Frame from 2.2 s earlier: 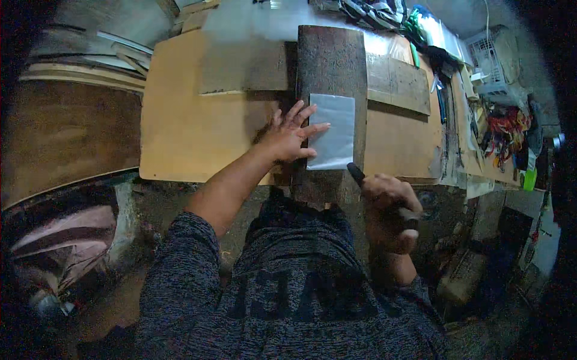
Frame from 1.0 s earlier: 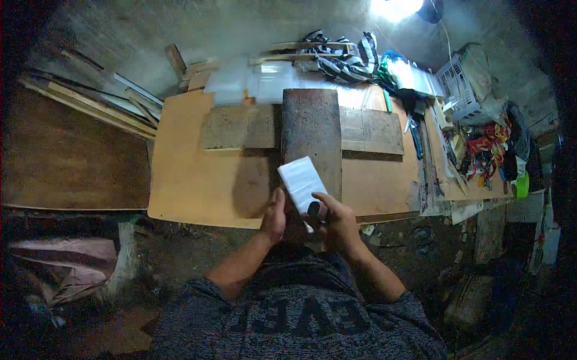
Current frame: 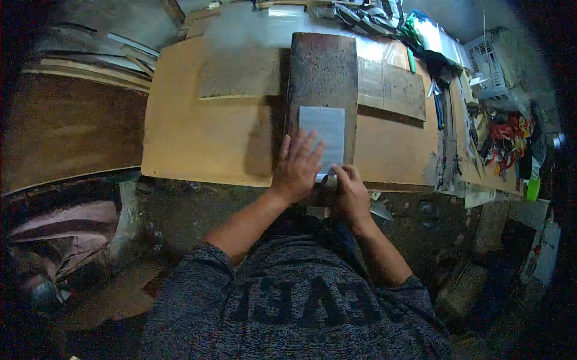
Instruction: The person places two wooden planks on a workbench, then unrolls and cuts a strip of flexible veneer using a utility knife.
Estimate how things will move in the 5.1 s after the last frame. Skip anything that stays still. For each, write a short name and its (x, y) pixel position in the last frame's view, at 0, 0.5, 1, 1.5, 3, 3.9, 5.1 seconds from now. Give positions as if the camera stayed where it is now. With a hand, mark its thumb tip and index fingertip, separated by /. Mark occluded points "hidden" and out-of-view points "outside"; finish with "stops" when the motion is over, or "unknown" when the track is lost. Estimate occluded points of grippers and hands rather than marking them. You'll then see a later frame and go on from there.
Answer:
dark knife with wooden handle: (330, 183) (336, 176) (342, 174) (412, 142) (357, 99) (340, 113) (321, 112)
left hand: (320, 164)/(321, 138) (327, 163)/(330, 138) (329, 159)/(335, 133) (333, 159)/(337, 132) (335, 162)/(339, 134) (336, 163)/(338, 135) (334, 164)/(334, 147)
right hand: (339, 188)/(338, 167) (342, 183)/(339, 154) (347, 186)/(346, 150) (486, 193)/(442, 134) (420, 120)/(380, 84) (399, 125)/(366, 87) (397, 162)/(341, 104)

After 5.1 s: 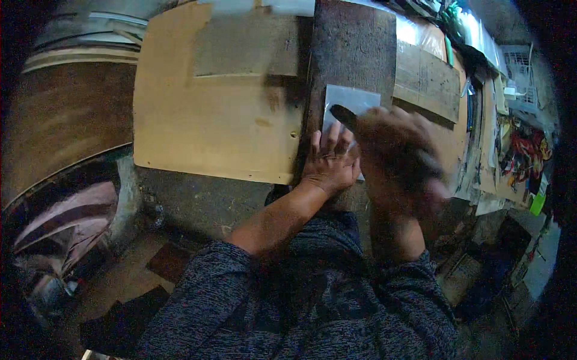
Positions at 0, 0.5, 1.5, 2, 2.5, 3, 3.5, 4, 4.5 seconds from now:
dark knife with wooden handle: (374, 133) (409, 140) (376, 139) (408, 149) (412, 156) (367, 159) (399, 169) (394, 177) (382, 176)
left hand: (356, 158)/(358, 140) (358, 156)/(367, 132) (357, 165)/(357, 148) (358, 160)/(364, 137) (349, 177)/(360, 160) (351, 182)/(355, 163) (350, 178)/(361, 161) stops
right hand: (454, 227)/(401, 125) (470, 192)/(429, 120) (445, 198)/(391, 137) (463, 201)/(432, 147) (456, 205)/(423, 149) (418, 202)/(377, 143) (448, 216)/(414, 159) (453, 230)/(419, 174) (436, 226)/(402, 164)

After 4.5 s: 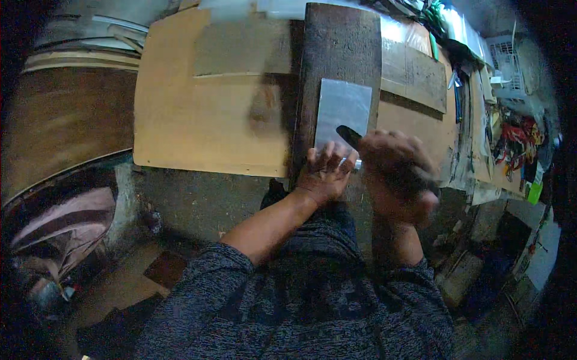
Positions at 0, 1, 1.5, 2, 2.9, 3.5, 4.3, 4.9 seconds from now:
dark knife with wooden handle: (373, 151) (398, 161) (362, 156) (387, 167) (355, 171) (387, 169) (370, 190) (369, 179)
left hand: (347, 172)/(353, 153) (341, 200)/(345, 166) (343, 204)/(343, 168) (344, 204)/(345, 166) (342, 204)/(342, 173) (345, 201)/(346, 169) (326, 138)/(342, 110) unknown
right hand: (431, 195)/(392, 140) (443, 211)/(413, 156) (424, 201)/(388, 149) (438, 209)/(411, 161) (427, 219)/(387, 168) (435, 212)/(410, 169) (428, 245)/(389, 194) (404, 196)/(386, 169)

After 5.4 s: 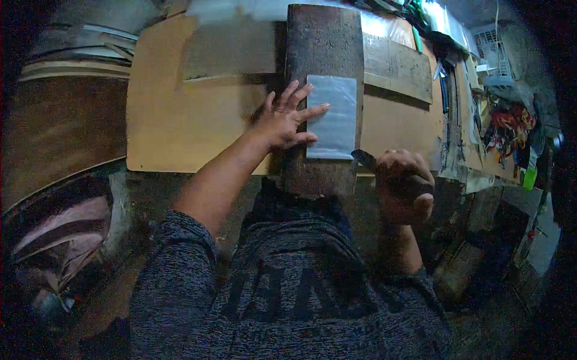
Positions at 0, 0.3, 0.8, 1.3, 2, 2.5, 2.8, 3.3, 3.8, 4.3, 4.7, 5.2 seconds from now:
flat stack of translucent plastic bags: (331, 117) (331, 117) (331, 117) (331, 117) (331, 117) (331, 117) (331, 117) (331, 117) (331, 117) (348, 141) (358, 161) (247, 145)
dark knife with wooden handle: (382, 167) (351, 183) (348, 170) (379, 173) (396, 143) (397, 97) (400, 76) (347, 94) (383, 123) (376, 125) (398, 139) (421, 137)
right hand: (439, 208)/(407, 170) (412, 227)/(369, 182) (396, 216)/(363, 178) (430, 213)/(400, 181) (453, 183)/(414, 143) (452, 120)/(414, 84) (456, 96)/(419, 63) (403, 103)/(352, 68) (365, 127)/(380, 117) (361, 126)/(365, 121) (380, 140)/(378, 140) (411, 132)/(411, 136)

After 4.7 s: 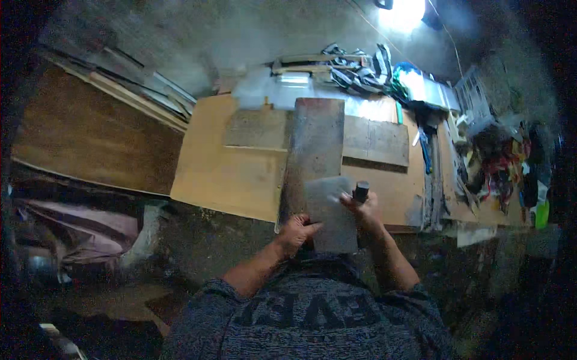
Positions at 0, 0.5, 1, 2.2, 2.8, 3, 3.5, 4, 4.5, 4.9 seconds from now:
flat stack of translucent plastic bags: (331, 214) (253, 195) (242, 148) stops
dark knife with wooden handle: (361, 194) (388, 194) (376, 209) (356, 216) (355, 220) (348, 210) (348, 208) (355, 218) (371, 201) (380, 193)
floppy stack of translucent plastic bags: hidden (242, 91) (242, 91) (242, 91) (256, 94) (251, 96) (241, 94) (226, 91) (181, 97) (193, 170)
left hand: (323, 224)/(327, 217) (253, 206)/(251, 201) (247, 167)/(234, 152) (251, 99)/(245, 97) (260, 93)/(247, 91) (256, 96)/(243, 94) (245, 99)/(241, 99) (228, 101)/(229, 101) (185, 115)/(188, 108) (194, 189)/(198, 182)
right hand: (344, 195)/(346, 197) (377, 189)/(379, 194) (363, 208)/(374, 207) (351, 220)/(358, 200) (344, 225)/(357, 204) (338, 213)/(353, 199) (343, 215)/(351, 198) (345, 223)/(356, 203) (364, 205)/(370, 187) (368, 192)/(366, 169)

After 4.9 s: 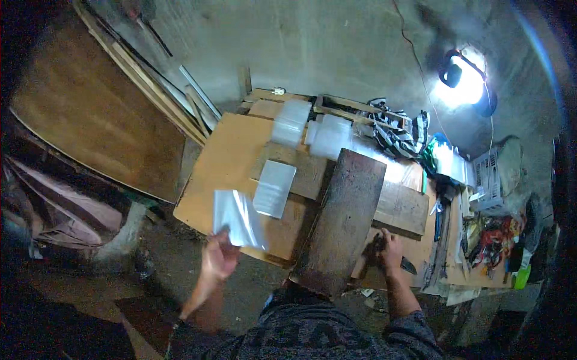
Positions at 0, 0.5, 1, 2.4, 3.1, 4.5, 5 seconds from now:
floppy stack of translucent plastic bags: (238, 220) (320, 274) (384, 291) (383, 320) (368, 300) (416, 292) (403, 302)
thick dark wooden plank: (343, 222) (343, 222) (343, 222) (343, 222) (343, 222) (358, 225) (362, 225)
left hand: (223, 229)/(226, 220) (290, 270)/(292, 255) (352, 298)/(352, 288) (327, 270)/(338, 261) (333, 265)/(344, 263) (329, 262)/(312, 237) (333, 263)/(318, 240)
right hand: (381, 250)/(385, 229) (366, 269)/(371, 256) (384, 271)/(377, 264) (369, 321)/(377, 309) (369, 306)/(373, 303) (417, 282)/(420, 278) (410, 281)/(409, 279)

